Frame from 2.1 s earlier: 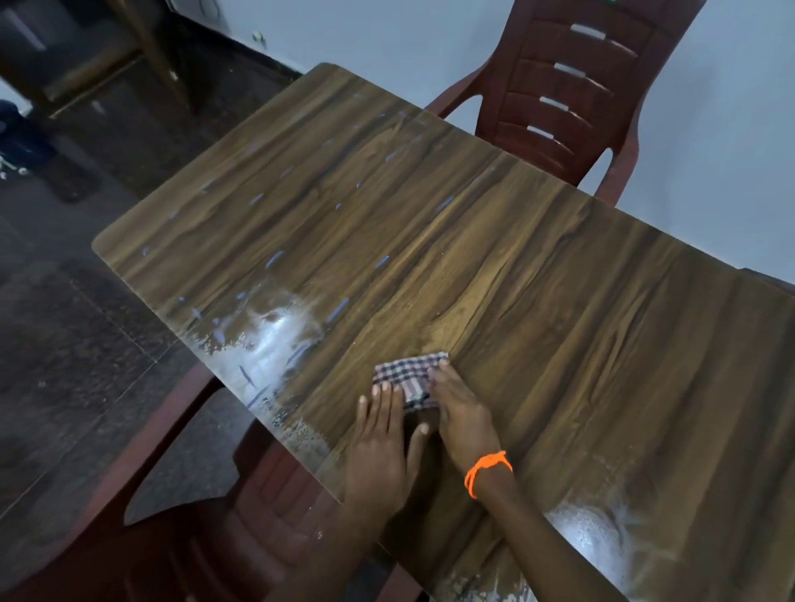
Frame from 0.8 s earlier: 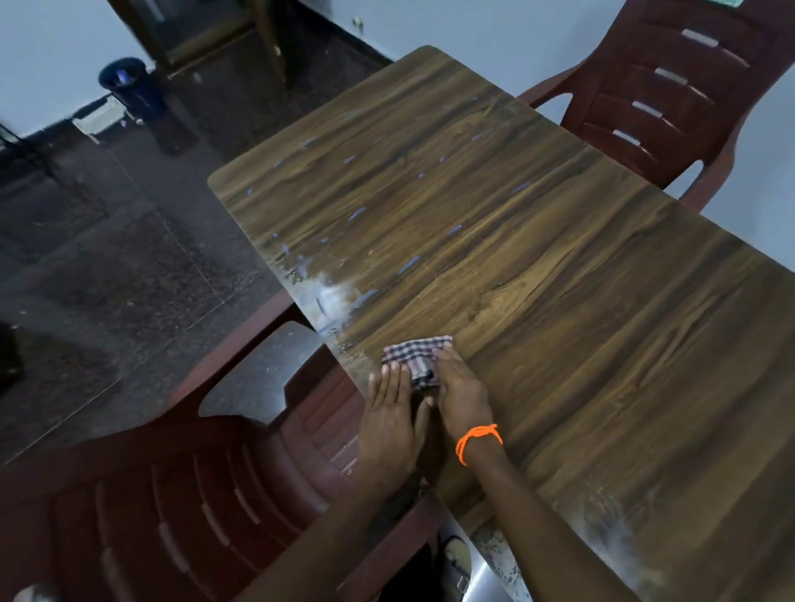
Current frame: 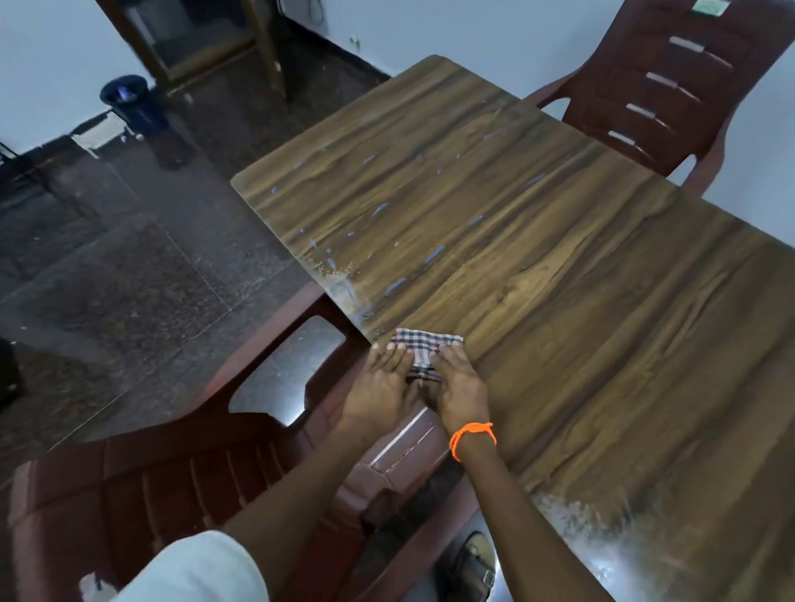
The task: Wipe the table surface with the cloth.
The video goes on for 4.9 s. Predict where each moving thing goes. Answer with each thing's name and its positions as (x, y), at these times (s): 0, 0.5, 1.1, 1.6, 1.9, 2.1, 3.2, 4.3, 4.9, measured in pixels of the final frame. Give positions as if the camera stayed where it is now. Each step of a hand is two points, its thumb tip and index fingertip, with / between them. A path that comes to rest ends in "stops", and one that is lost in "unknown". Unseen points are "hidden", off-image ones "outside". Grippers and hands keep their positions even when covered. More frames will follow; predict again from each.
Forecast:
checkered cloth: (426, 350) (437, 337) (431, 346) (369, 316) (395, 305) (362, 293) (418, 290) (436, 238) (478, 210)
left hand: (418, 379)/(408, 347) (421, 358)/(422, 325) (426, 372)/(418, 333) (349, 339)/(365, 308) (376, 323)/(393, 298) (341, 310)/(361, 288) (382, 291)/(408, 281) (403, 240)/(428, 232) (449, 216)/(469, 205)
right hand: (434, 386)/(431, 362) (443, 375)/(442, 350) (437, 377)/(439, 356) unknown

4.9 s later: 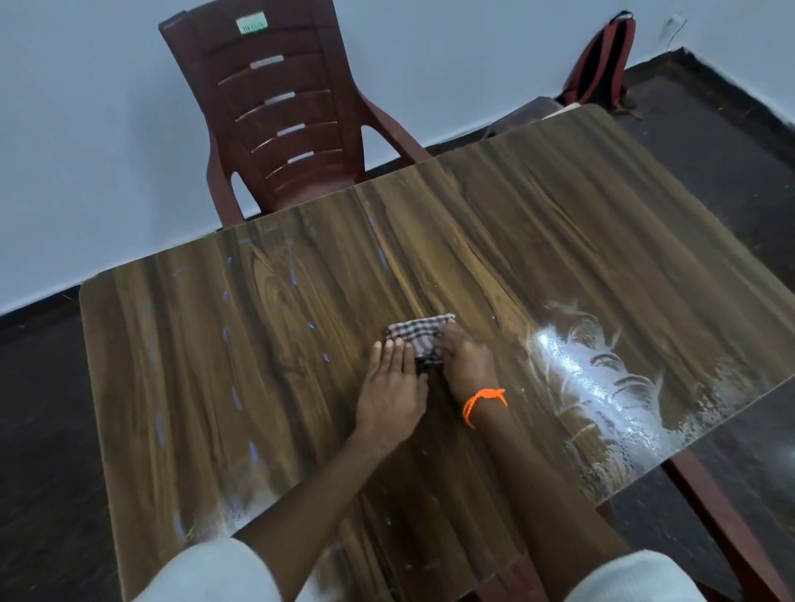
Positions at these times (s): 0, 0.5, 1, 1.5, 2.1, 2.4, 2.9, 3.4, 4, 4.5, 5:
checkered cloth: (420, 338) (446, 319) (410, 320) (369, 262) (365, 220) (377, 240) (344, 209) (339, 192) (330, 234) (289, 246) (316, 253)
left hand: (422, 375)/(403, 343) (440, 349)/(427, 321) (411, 361)/(396, 333) (371, 291)/(355, 272) (370, 241)/(353, 226) (379, 262)/(363, 251) (349, 229)/(334, 219) (343, 210)/(330, 199) (343, 261)/(321, 239) (299, 267)/(278, 253) (323, 271)/(302, 256)
right hand: (445, 350)/(437, 333) (468, 336)/(461, 319) (439, 331)/(426, 319) (392, 272)/(381, 258) (388, 227)/(380, 221) (401, 248)/(392, 233) (369, 216)/(362, 209) (363, 200)/(356, 196) (358, 241)/(348, 235) (314, 257)/(297, 244) (343, 268)/(330, 254)

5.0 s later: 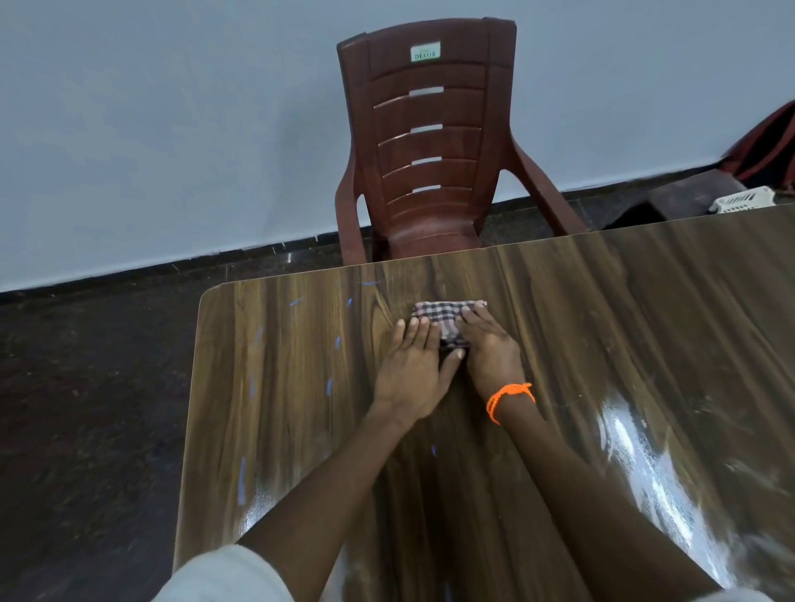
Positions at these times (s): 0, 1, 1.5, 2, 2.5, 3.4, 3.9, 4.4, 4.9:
checkered cloth: (448, 321) (428, 397) (464, 406) (480, 502) (455, 540) outside outside outside outside
left hand: (457, 350)/(431, 320) (437, 439)/(406, 401) (470, 457)/(441, 407) (493, 567)/(456, 505) outside/(433, 545) outside outside outside outside
right hand: (473, 345)/(461, 324) (456, 422)/(441, 398) (492, 429)/(479, 407) (514, 538)/(497, 509) (489, 572)/(473, 545) outside outside outside outside

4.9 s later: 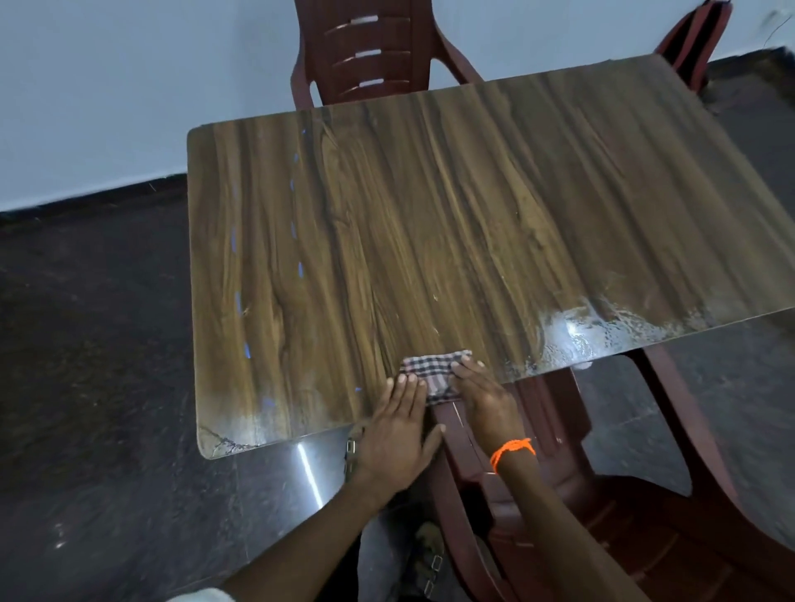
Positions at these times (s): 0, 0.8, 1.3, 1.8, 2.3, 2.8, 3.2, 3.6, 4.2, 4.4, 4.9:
checkered cloth: (436, 375) (412, 384) (354, 374) (362, 314) (361, 343) (316, 298) (354, 297) (322, 283) (341, 257) (331, 282) (341, 239)
left hand: (442, 422)/(420, 381) (420, 424)/(394, 391) (362, 430)/(340, 392) (359, 349)/(342, 324) (356, 397)/(341, 365) (312, 336)/(300, 312) (345, 338)/(334, 313) (324, 322)/(310, 298) (343, 293)/(327, 268) (335, 318)/(319, 294) (336, 264)/(327, 238)
right hand: (466, 389)/(453, 375) (445, 402)/(429, 386) (380, 390)/(369, 372) (382, 340)/(374, 320) (386, 359)/(377, 345) (338, 319)/(330, 299) (380, 315)/(371, 294) (342, 297)/(336, 277) (359, 263)/(355, 244) (357, 296)/(346, 275) (360, 251)/(357, 237)

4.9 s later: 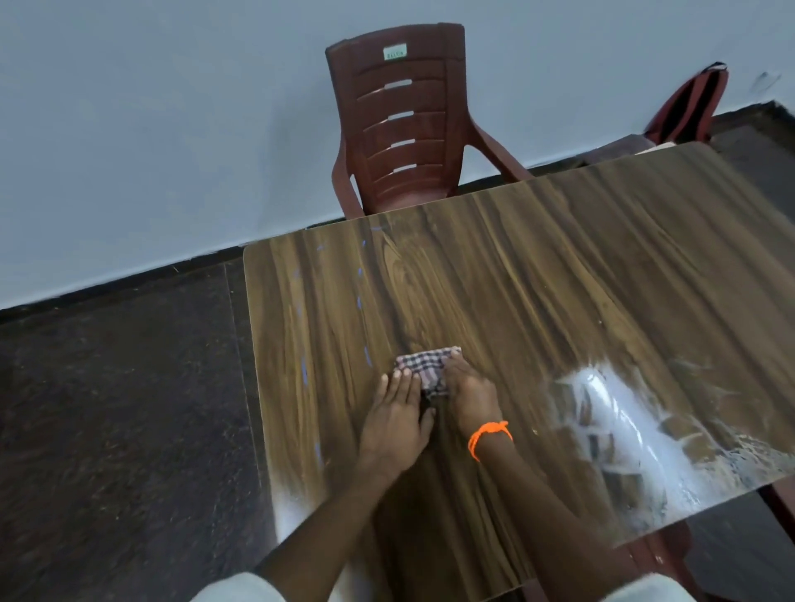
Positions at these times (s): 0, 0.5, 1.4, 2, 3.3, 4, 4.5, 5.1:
checkered cloth: (429, 370) (437, 392) (418, 318) (423, 326) (393, 287) (382, 270) (380, 221) (388, 220)
left hand: (429, 404)/(412, 368) (436, 450)/(422, 407) (416, 357)/(404, 323) (419, 366)/(409, 329) (396, 321)/(380, 298) (383, 307)/(371, 284) (377, 250)/(368, 228) (387, 242)/(381, 220)
right hand: (450, 383)/(444, 365) (469, 416)/(455, 399) (443, 331)/(434, 315) (445, 346)/(436, 328) (419, 301)/(406, 288) (408, 284)/(395, 271) (397, 225)/(393, 214) (410, 232)/(402, 219)

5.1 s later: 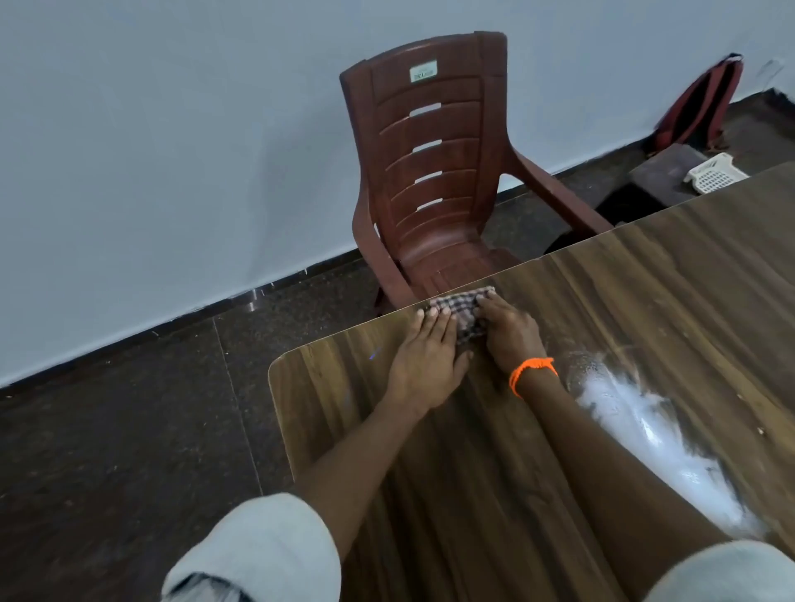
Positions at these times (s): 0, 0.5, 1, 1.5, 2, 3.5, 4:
checkered cloth: (461, 313) (387, 354) (426, 360) (437, 468) (419, 463) outside outside
left hand: (467, 349)/(450, 312) (407, 401)/(374, 362) (429, 400)/(405, 360) (460, 536)/(416, 478) (434, 520)/(396, 468) outside outside
right hand: (492, 326)/(477, 307) (422, 366)/(406, 351) (453, 373)/(443, 354) (473, 490)/(455, 467) (453, 487)/(439, 460) outside outside

